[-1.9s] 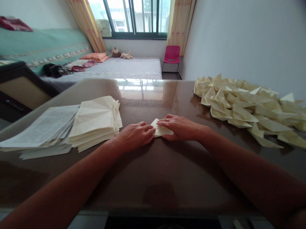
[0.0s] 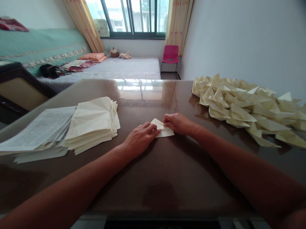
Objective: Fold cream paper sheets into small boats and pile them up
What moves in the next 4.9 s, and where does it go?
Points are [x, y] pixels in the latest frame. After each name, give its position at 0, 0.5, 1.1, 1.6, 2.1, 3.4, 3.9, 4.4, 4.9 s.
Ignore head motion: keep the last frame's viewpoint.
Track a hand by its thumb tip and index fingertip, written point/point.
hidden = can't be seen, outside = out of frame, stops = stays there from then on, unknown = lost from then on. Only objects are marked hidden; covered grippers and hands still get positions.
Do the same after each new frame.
left hand: [156, 137]/[162, 132] [155, 137]/[161, 132] [149, 136]/[152, 133] [146, 134]/[150, 131] [146, 134]/[150, 131] [148, 132]/[152, 129] [149, 133]/[152, 133] [156, 134]/[153, 136] [158, 134]/[159, 133]
right hand: [166, 124]/[166, 125] [166, 125]/[165, 126] [173, 137]/[173, 138] [169, 137]/[168, 136] [169, 137]/[166, 135] [169, 129]/[170, 126] [169, 125]/[169, 123] [166, 128]/[166, 127] [164, 129]/[165, 128]

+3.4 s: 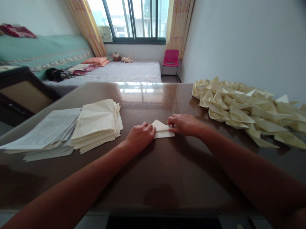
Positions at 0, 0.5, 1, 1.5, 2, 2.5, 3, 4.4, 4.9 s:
cream paper being folded into a boat: [160, 130] [160, 130] [161, 131] [162, 131] [153, 121] [152, 115] [159, 124] [161, 128] [161, 128]
left hand: [150, 133]/[153, 130] [151, 134]/[153, 134] [157, 134]/[155, 136] [159, 134]/[160, 133] [160, 133]/[161, 126] [153, 129]/[153, 128] [148, 117]/[146, 119] [154, 135]/[153, 134] [152, 137]/[153, 135]
right hand: [170, 130]/[171, 127] [170, 126]/[170, 124] [167, 129]/[167, 128] [165, 130]/[166, 129] [160, 123]/[164, 119] [156, 123]/[160, 120] [167, 118]/[162, 109] [171, 126]/[167, 124] [173, 126]/[166, 125]

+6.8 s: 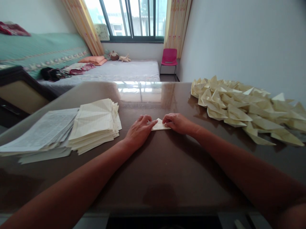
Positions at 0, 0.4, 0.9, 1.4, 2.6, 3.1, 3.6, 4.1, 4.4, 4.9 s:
cream paper being folded into a boat: [159, 125] [159, 124] [160, 125] [160, 125] [155, 129] [153, 129] [156, 118] [154, 117] stops
left hand: [153, 127]/[158, 121] [157, 135]/[162, 130] [153, 135]/[158, 129] [152, 133]/[157, 130] [155, 128]/[156, 126] [154, 126]/[153, 126] [146, 122]/[145, 115] [144, 118]/[144, 117] [147, 118]/[146, 116] [147, 119]/[146, 122]
right hand: [167, 125]/[164, 125] [165, 129]/[165, 130] [174, 135]/[174, 137] [172, 128]/[172, 130] [160, 128]/[160, 126] [159, 128]/[159, 127] [166, 121]/[166, 122] [163, 122]/[164, 123] stops

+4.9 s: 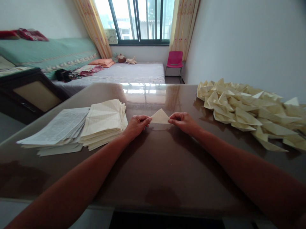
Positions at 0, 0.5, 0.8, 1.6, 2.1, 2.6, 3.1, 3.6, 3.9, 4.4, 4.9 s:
cream paper being folded into a boat: [160, 117] [161, 118] [161, 122] [164, 128] [164, 127] [162, 128] [163, 130] [164, 132] stops
left hand: [154, 119]/[152, 122] [154, 119]/[150, 127] [154, 118]/[148, 128] [159, 123]/[151, 134] [161, 128]/[159, 131] [160, 130]/[160, 130] [161, 128]/[160, 124] [159, 130]/[159, 127] [156, 132]/[157, 131] [160, 133]/[154, 135] [162, 136]/[166, 130]
right hand: [169, 121]/[169, 122] [170, 121]/[172, 124] [169, 122]/[172, 126] [163, 136]/[157, 119] [162, 134]/[159, 121] [163, 131]/[159, 123] [166, 128]/[159, 116] [168, 128]/[165, 124] [172, 132]/[166, 130] [169, 133]/[167, 132] [168, 129]/[163, 127]

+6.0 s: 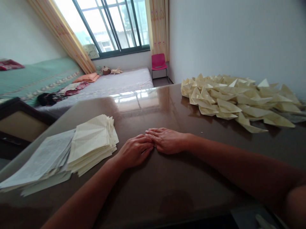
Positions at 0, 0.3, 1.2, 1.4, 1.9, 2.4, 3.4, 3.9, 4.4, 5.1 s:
left hand: [152, 149]/[156, 150] [152, 142]/[154, 143] [152, 142]/[154, 130] [153, 143]/[154, 130] [151, 140]/[154, 132] [152, 144]/[152, 142] [150, 142]/[153, 141] [150, 141]/[152, 141] [150, 135]/[150, 131] [152, 142]/[155, 139]
right hand: [154, 146]/[144, 136] [154, 158]/[145, 133] [150, 152]/[153, 128] [153, 152]/[152, 128] [162, 164]/[157, 141] [158, 140]/[152, 132] [159, 147]/[152, 136] [158, 137]/[157, 138] [158, 132]/[158, 132] [165, 140]/[160, 136]

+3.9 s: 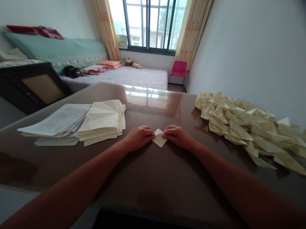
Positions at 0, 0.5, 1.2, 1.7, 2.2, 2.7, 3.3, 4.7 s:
cream paper being folded into a boat: [160, 138] [160, 138] [160, 138] [159, 138] [161, 140] [161, 128] [159, 138] [158, 136]
left hand: [154, 137]/[155, 139] [155, 132]/[156, 129] [156, 139]/[159, 137] [153, 139]/[156, 138] [157, 138]/[159, 134] [157, 131]/[156, 131] [156, 139]/[156, 140] [154, 138]/[158, 136]
right hand: [163, 136]/[161, 137] [164, 132]/[163, 132] [169, 141]/[164, 136] [166, 142]/[162, 136] [164, 138]/[164, 135] [162, 135]/[163, 129] [163, 141]/[162, 140] [163, 139]/[156, 132]

